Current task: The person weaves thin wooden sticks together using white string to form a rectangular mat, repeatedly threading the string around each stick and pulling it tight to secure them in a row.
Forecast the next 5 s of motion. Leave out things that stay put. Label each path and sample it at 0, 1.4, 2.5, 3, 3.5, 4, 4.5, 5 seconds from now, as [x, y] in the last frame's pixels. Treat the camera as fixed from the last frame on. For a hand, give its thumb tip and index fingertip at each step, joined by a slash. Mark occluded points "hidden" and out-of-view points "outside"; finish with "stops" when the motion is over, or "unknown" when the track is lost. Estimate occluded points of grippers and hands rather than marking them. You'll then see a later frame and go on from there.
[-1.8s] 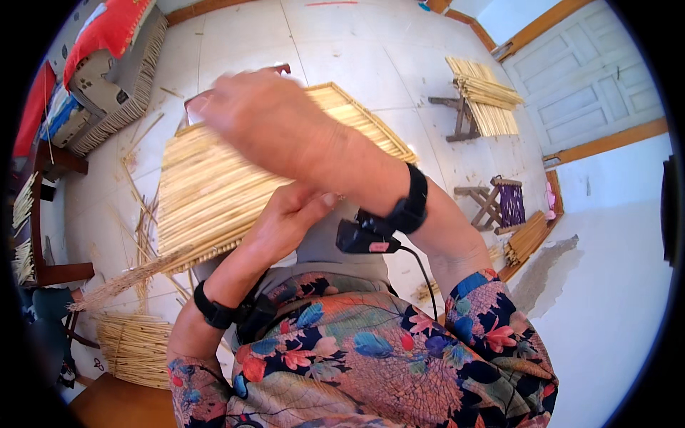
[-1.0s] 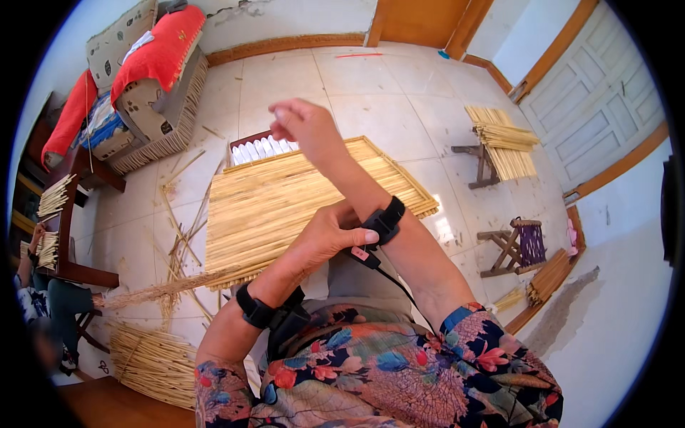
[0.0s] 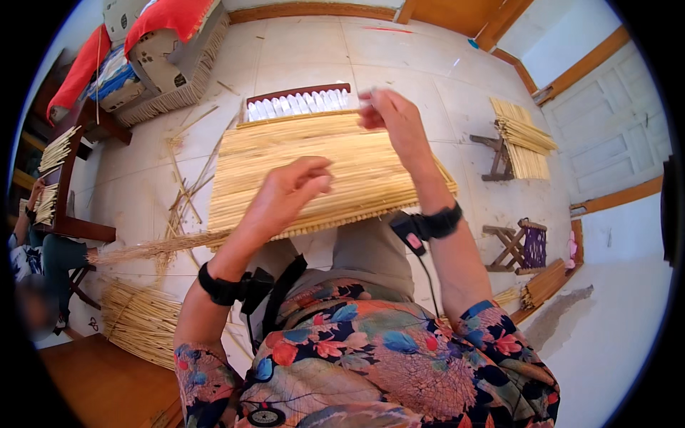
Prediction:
woven stick mat: [326, 166] [322, 134] [302, 65] [317, 69] [315, 71] [320, 68] stops
white string: hidden [338, 176] [330, 93] [344, 97] [401, 91] [306, 75] [312, 85] [317, 95]
left hand: [327, 183]/[326, 169] [280, 175]/[292, 139] [250, 85]/[238, 65] [266, 74]/[256, 58] [270, 82]/[259, 66] [268, 85]/[259, 64] [264, 87]/[256, 66] [261, 87]/[257, 65]
right hand: [377, 90]/[360, 100] [337, 161]/[325, 172] [421, 144]/[419, 143] [461, 168]/[460, 167] [519, 122]/[515, 113] [310, 85]/[307, 75] [305, 89]/[299, 77] [304, 89]/[299, 77]

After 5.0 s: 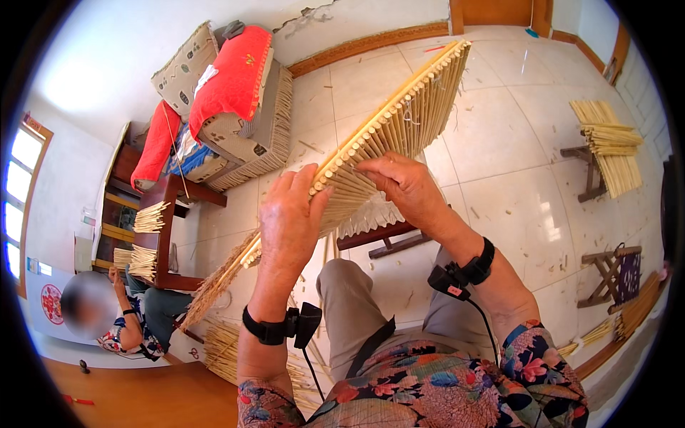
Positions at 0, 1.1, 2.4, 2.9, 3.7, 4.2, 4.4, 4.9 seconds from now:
woven stick mat: [375, 150] [375, 148] [392, 206] [395, 216] [395, 227] [411, 245] stops
white string: [383, 184] [367, 175] [412, 246] [417, 256] hidden hidden hidden hidden
left hand: [323, 190]/[313, 167] [326, 192]/[317, 169] [378, 257]/[361, 234] [378, 268]/[358, 241] [372, 292]/[362, 268] [379, 321]/[378, 299] [379, 324]/[375, 301] [391, 322]/[380, 302]
right hand: [368, 180]/[359, 169] [369, 179]/[355, 172] [421, 238]/[411, 230] [432, 242]/[421, 235] [431, 263]/[417, 256] [446, 292]/[435, 275] [448, 294]/[436, 287] [447, 293]/[437, 289]

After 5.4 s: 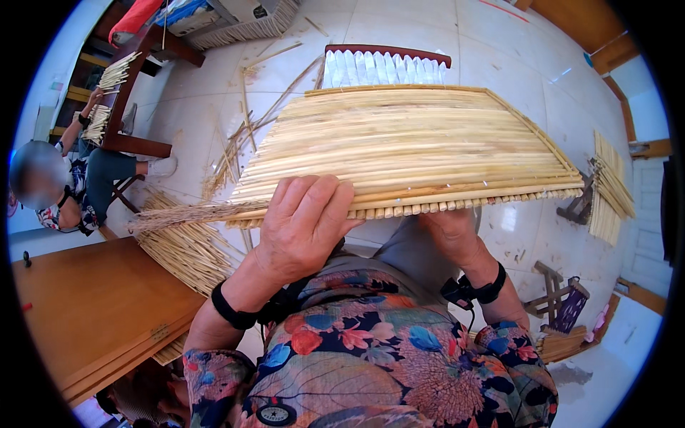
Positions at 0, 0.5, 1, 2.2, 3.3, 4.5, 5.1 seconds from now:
woven stick mat: [398, 146] [393, 155] [382, 167] [363, 163] [366, 154] [378, 158] [379, 158]
left hand: [349, 220]/[347, 187] [342, 241]/[346, 206] [324, 252]/[329, 230] [307, 249]/[313, 230] [327, 262]/[330, 250] [322, 236]/[339, 224] [322, 250]/[335, 251]
right hand: [417, 210]/[405, 200] [413, 222]/[406, 200] [416, 270]/[408, 256] [389, 246]/[389, 232] [371, 237]/[373, 225] [361, 251]/[362, 239] [360, 253]/[359, 241]

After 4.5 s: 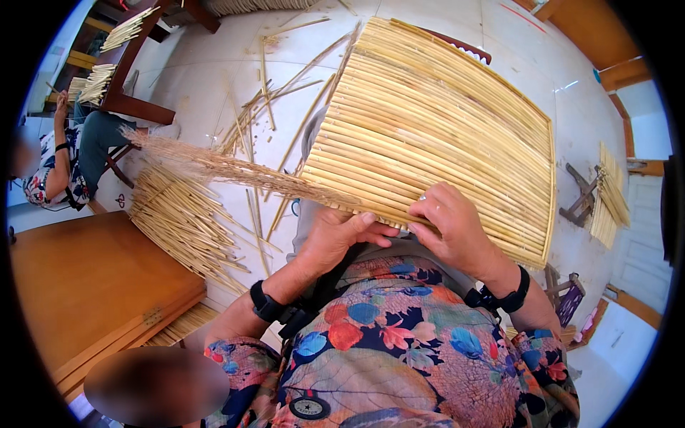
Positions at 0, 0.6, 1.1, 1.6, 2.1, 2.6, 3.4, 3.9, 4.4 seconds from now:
woven stick mat: [437, 134] [433, 135] [445, 138] [467, 153] [477, 153] [487, 152] [495, 149] [508, 123] [512, 105]
white string: hidden hidden hidden hidden [463, 219] [471, 209] [483, 183] [492, 162] [500, 144]
left hand: [370, 210]/[384, 199] [365, 226]/[373, 229] [366, 229]/[381, 211] [362, 219]/[383, 211] [387, 201]/[418, 190] [391, 190]/[425, 177] [418, 194]/[452, 172] [446, 136]/[478, 112] [451, 110]/[482, 83]
right hand: [412, 227]/[417, 214] [407, 231]/[410, 217] [396, 230]/[403, 216] [388, 225]/[398, 208] [449, 255]/[452, 235] [456, 251]/[461, 237] [459, 195]/[476, 163] [544, 160]/[567, 138] [500, 152]/[507, 140]

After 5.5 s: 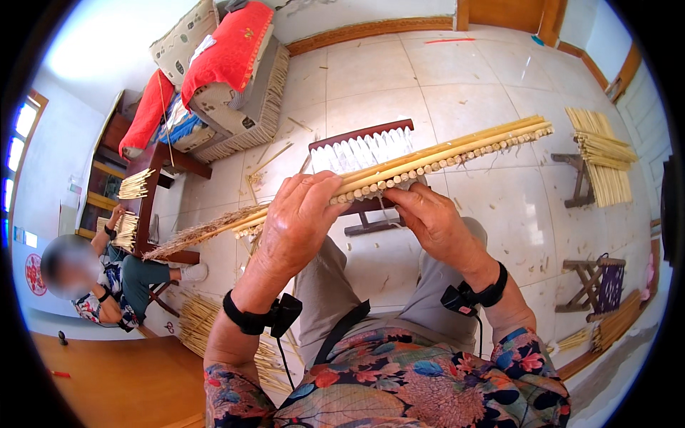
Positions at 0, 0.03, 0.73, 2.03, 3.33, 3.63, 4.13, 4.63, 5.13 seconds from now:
woven stick mat: [391, 171] [390, 171] [393, 170] [390, 169] [401, 184] [402, 186] [403, 188] [400, 188] [399, 192]
white string: [384, 213] [384, 213] [386, 212] [381, 212] [400, 229] [402, 230] hidden hidden hidden
right hand: [399, 213]/[386, 193] [400, 213]/[386, 193] [393, 206]/[388, 189] [393, 205]/[389, 191] [425, 236]/[412, 225] [425, 236]/[412, 224] [421, 234]/[409, 221] [415, 236]/[410, 224] [418, 241]/[414, 232]

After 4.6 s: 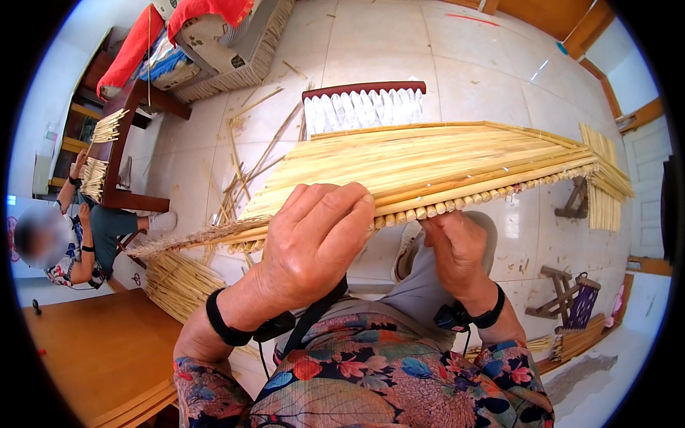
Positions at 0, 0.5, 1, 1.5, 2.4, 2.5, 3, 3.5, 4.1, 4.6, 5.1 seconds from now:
woven stick mat: [415, 168] [413, 173] [408, 191] [411, 193] [413, 183] [409, 184] [390, 196] [369, 200] [352, 198] [348, 199] [333, 202]
white string: hidden hidden hidden hidden hidden hidden [412, 268] [398, 269] hidden hidden hidden
left hand: [354, 229]/[367, 200] [358, 240]/[375, 212] [372, 259]/[394, 240] [368, 265]/[387, 240] [363, 251]/[376, 225] [363, 249]/[376, 224] [373, 258]/[384, 240] [374, 271]/[384, 257] [359, 269]/[368, 254] [358, 271]/[365, 256] [348, 266]/[353, 252]
right hand: [418, 224]/[417, 211] [421, 230]/[420, 220] [434, 243]/[424, 253] [427, 243]/[418, 250] [420, 226]/[409, 228] [417, 224]/[405, 225] [431, 268]/[433, 256] [398, 256]/[402, 251] [396, 252]/[401, 242] [389, 256]/[389, 252] [362, 241]/[364, 235]

